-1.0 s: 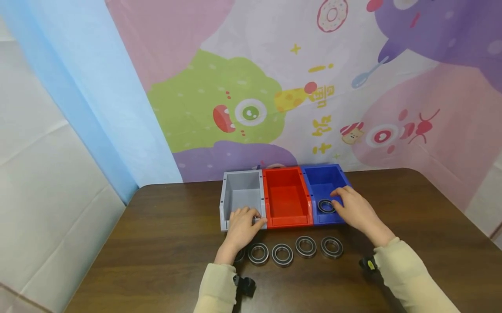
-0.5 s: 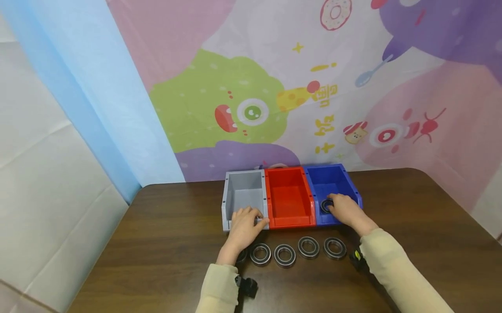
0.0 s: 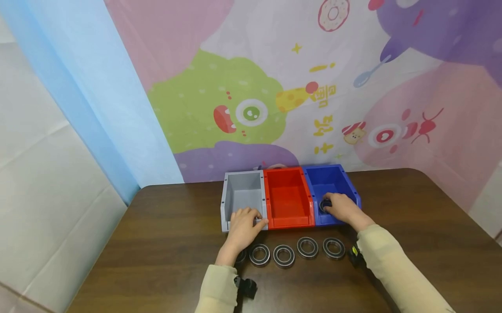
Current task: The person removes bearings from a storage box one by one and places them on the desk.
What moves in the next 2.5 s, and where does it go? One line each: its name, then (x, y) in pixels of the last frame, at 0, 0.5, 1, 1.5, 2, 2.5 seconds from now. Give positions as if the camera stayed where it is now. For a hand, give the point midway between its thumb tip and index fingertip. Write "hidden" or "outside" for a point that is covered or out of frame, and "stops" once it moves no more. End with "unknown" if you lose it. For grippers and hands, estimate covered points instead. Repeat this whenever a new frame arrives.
black and silver ball bearing: (325, 205) (324, 204) (327, 201) (328, 201) (336, 209) (344, 232)
right hand: (317, 200) (316, 203) (318, 199) (317, 199) (325, 207) (333, 230)

